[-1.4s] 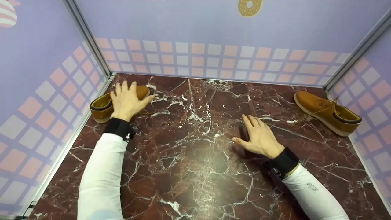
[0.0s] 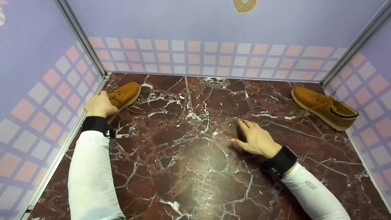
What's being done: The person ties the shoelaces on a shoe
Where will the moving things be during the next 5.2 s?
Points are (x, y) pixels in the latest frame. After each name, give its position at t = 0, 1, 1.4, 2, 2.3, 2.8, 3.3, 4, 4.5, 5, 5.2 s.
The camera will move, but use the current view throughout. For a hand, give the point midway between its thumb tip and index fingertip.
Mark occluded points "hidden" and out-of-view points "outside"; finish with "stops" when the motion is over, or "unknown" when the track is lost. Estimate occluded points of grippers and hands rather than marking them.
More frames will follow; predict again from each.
tan leather shoe: (116, 101) (119, 101) (127, 96) (148, 91) (163, 94) (189, 103) (209, 113) (217, 117) (216, 128) (216, 135) (216, 136)
brown shoelace: (117, 95) (121, 94) (128, 90) (149, 84) (164, 88) (190, 97) (212, 109) (217, 110) (217, 119) (216, 125) (216, 125)
left hand: (108, 102) (113, 101) (122, 100) (141, 95) (156, 98) (181, 107) (201, 115) (214, 121) (215, 133) (217, 138) (205, 131)
right hand: (233, 126) (233, 126) (231, 125) (227, 124) (223, 124) (220, 123) (218, 116) (217, 115) (219, 124) (221, 129) (227, 129)

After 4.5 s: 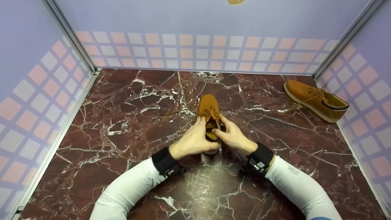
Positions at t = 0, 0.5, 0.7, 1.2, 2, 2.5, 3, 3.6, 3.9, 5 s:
tan leather shoe: (210, 122) (209, 129) (209, 131) (210, 131) (207, 131) (205, 135) stops
brown shoelace: (210, 114) (210, 120) (210, 120) (210, 122) (209, 122) (208, 122) (208, 121) (208, 121) (208, 119) (212, 122)
left hand: (209, 127) (210, 132) (198, 126) (202, 123) (203, 125) (198, 122) (195, 117) (196, 115) (197, 102) (210, 97)
right hand: (213, 118) (214, 124) (221, 123) (219, 125) (216, 127) (216, 127) (219, 117) (218, 115) (224, 107) (222, 97)

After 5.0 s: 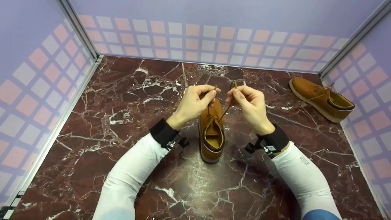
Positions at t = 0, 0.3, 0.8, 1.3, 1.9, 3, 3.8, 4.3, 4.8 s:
brown shoelace: (217, 116) (218, 115) (222, 112) (221, 110) (220, 108) stops
left hand: (216, 90) (221, 94) (221, 106) (219, 106) (219, 101) (218, 99) (218, 99) (218, 101) (219, 103)
right hand: (229, 91) (229, 91) (222, 87) (209, 87) (223, 109) (225, 107) (221, 111) (217, 111) (216, 113)

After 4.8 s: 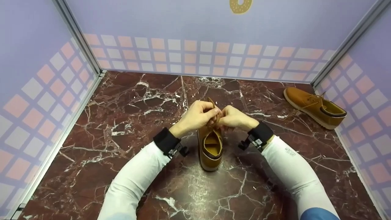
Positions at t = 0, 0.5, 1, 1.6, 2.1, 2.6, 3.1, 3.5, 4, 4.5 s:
brown shoelace: (216, 118) (215, 115) (214, 114) (212, 124) (211, 131) stops
left hand: (217, 112) (214, 108) (206, 99) (183, 99) (179, 111) (186, 108) (199, 128) (197, 131) (197, 129) (206, 122)
right hand: (214, 122) (224, 98) (233, 87) (244, 92) (245, 111) (234, 111) (220, 129) (221, 130) (222, 134) (221, 135)

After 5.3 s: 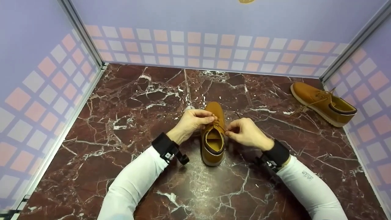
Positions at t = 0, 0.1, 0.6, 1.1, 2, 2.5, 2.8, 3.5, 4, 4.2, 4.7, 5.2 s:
brown shoelace: (216, 123) (216, 124) (215, 124) (217, 122) (217, 119) (214, 113) (211, 112) (214, 118) (215, 121) (214, 120) (211, 120) (211, 122)
left hand: (213, 115) (213, 115) (212, 114) (213, 114) (213, 115) (213, 115) (214, 116) (213, 115) (214, 116) (213, 116) (201, 113) (191, 124)
right hand: (224, 131) (224, 132) (224, 131) (226, 116) (214, 103) (202, 91) (191, 95) (200, 104) (211, 114) stops

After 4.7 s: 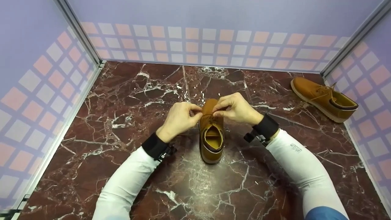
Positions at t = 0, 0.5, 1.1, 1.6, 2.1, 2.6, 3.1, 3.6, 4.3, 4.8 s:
left hand: (200, 111) (190, 121) (188, 121) (190, 109) (196, 98) (209, 105) (228, 128) (224, 130) (213, 114) (211, 112)
right hand: (211, 112) (211, 113) (210, 113) (210, 113) (210, 114) (211, 112) (212, 112) (212, 112) (211, 112) (215, 128)

